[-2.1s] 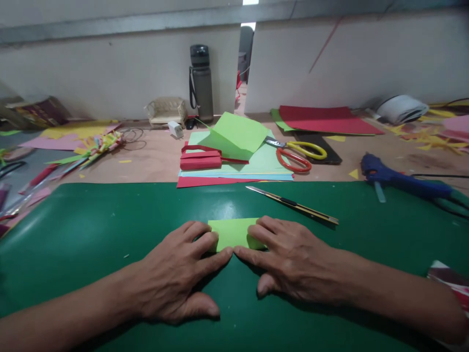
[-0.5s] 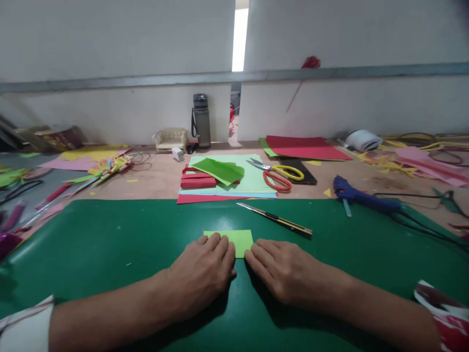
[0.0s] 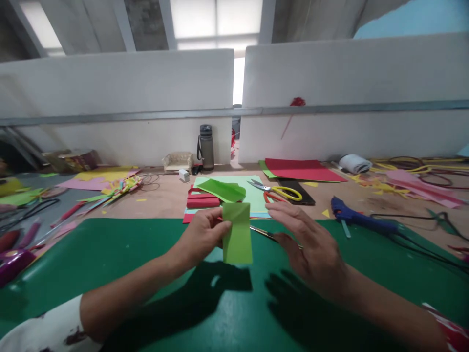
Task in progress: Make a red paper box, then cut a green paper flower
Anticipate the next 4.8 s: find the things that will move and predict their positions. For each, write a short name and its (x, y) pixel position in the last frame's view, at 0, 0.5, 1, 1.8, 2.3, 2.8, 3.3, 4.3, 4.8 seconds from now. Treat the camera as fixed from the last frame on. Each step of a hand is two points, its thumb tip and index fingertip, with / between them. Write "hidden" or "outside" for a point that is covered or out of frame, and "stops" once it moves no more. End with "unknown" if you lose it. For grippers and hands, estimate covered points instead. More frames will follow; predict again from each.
small folded green paper: (237, 233) (237, 250) (240, 251) (251, 256) (255, 250) (255, 253) (255, 258) (259, 266) (258, 273)
left hand: (236, 229)/(242, 229) (240, 237)/(244, 236) (247, 242)/(254, 229) (254, 258)/(270, 264) (249, 262)/(246, 261) (243, 254)/(240, 266) (242, 258)/(241, 271) (245, 261)/(240, 271) (250, 256)/(252, 265)
right hand: (274, 237)/(261, 221) (261, 254)/(243, 243) (250, 287)/(232, 277) (257, 244)/(259, 257) (260, 240)/(263, 253) (259, 243)/(263, 255) (256, 246)/(255, 252) (256, 249)/(261, 256) (254, 252)/(259, 260)

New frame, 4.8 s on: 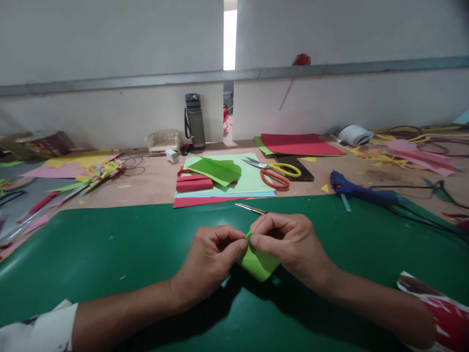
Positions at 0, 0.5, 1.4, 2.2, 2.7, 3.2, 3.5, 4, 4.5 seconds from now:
small folded green paper: (259, 259) (251, 258) (252, 241) (257, 222) (257, 227) (253, 227) (253, 224) (252, 238) (253, 242)
left hand: (248, 242)/(251, 251) (242, 240)/(243, 248) (237, 240)/(238, 243) (257, 226)/(258, 221) (248, 223)/(251, 232) (257, 232)/(254, 246) (259, 239)/(254, 253) (249, 231)/(248, 249) (245, 230)/(250, 238)
right hand: (253, 237)/(259, 246) (251, 239)/(254, 251) (259, 232)/(260, 246) (263, 209)/(265, 220) (261, 214)/(264, 225) (260, 209)/(265, 221) (260, 208)/(267, 222) (256, 228)/(261, 241) (260, 230)/(266, 247)

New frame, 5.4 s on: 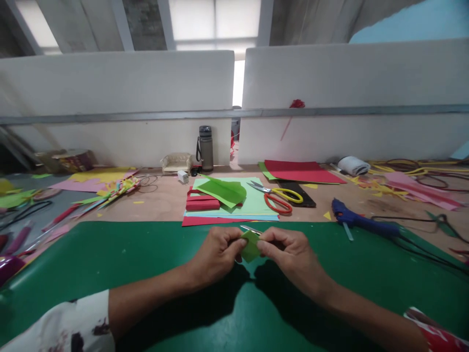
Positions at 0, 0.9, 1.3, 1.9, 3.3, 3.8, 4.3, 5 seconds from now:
small folded green paper: (251, 245) (253, 257) (257, 254) (271, 246) (345, 186) (334, 188) (326, 191) (247, 251)
white marker pen: hidden hidden hidden hidden hidden hidden (325, 163) (252, 230)
left hand: (247, 243)/(248, 260) (237, 260)/(240, 263) (238, 248)/(239, 258) (268, 240)/(263, 259) (340, 184)/(336, 188) (329, 184)/(327, 188) (322, 188)/(324, 190) (244, 249)/(243, 246)
right hand: (257, 240)/(259, 251) (266, 252)/(263, 268) (275, 243)/(278, 261) (278, 237)/(279, 249) unknown

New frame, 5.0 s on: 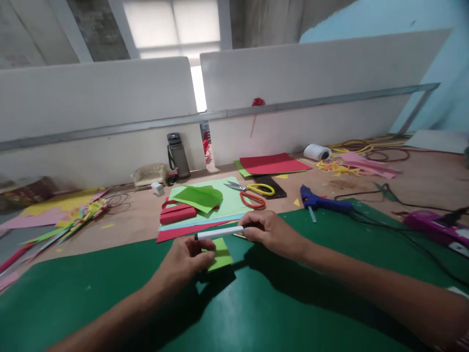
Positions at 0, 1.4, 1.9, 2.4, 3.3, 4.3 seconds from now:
small folded green paper: (218, 254) (219, 276) (219, 276) (219, 276) (235, 283) (231, 269)
white marker pen: (221, 232) (206, 232) (209, 226) (210, 236) (232, 235) (237, 234)
black marker cap: hidden (266, 227) (279, 206) (267, 202) stops
left hand: (213, 254)/(214, 250) (201, 235)/(195, 244) (209, 230)/(205, 240) (223, 241)/(221, 246) (211, 288)/(219, 275) (221, 278)/(222, 281)
right hand: (244, 231)/(240, 234) (261, 228)/(261, 234) (276, 207)/(274, 206) (220, 277)/(206, 244) (235, 261)/(226, 251) (240, 255)/(230, 250)

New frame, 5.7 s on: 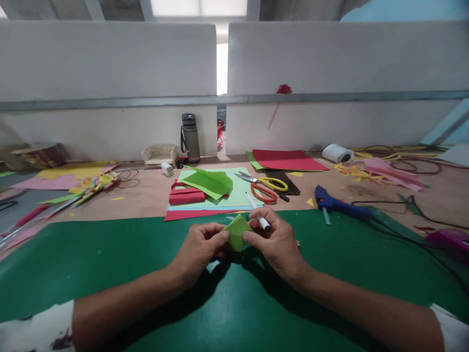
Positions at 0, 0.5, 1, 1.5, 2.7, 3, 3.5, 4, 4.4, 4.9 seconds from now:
small folded green paper: (238, 233) (236, 239) (236, 244) (235, 243) (237, 266) stops
white marker pen: (259, 213) (259, 214) (261, 216) (261, 218) (266, 243) (263, 236) (265, 245) stops
left hand: (235, 232)/(235, 239) (234, 243)/(231, 249) (233, 242)/(223, 255) (234, 235)/(232, 250) outside/(237, 279) (240, 342)/(237, 279) (231, 318)/(238, 277) stops
right hand: (244, 233)/(252, 222) (243, 236)/(254, 227) (247, 235)/(255, 226) (251, 227)/(254, 224) (257, 243)/(263, 244) (257, 236)/(250, 234) (253, 247)/(253, 249) stops

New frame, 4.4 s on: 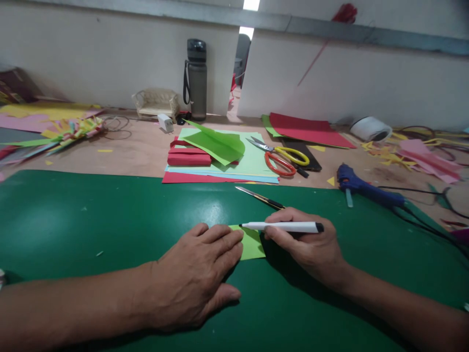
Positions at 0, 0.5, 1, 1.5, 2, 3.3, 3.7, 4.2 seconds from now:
white marker pen: (282, 227) (285, 227) (291, 228) (297, 230) (298, 232) (308, 237) (311, 239) (308, 232)
right hand: (266, 225)/(266, 229) (270, 226)/(270, 230) (276, 225)/(275, 231) (280, 226)/(279, 234) (282, 228)/(282, 237) (291, 232)/(292, 246) (291, 233)/(294, 247) (288, 228)/(287, 237)

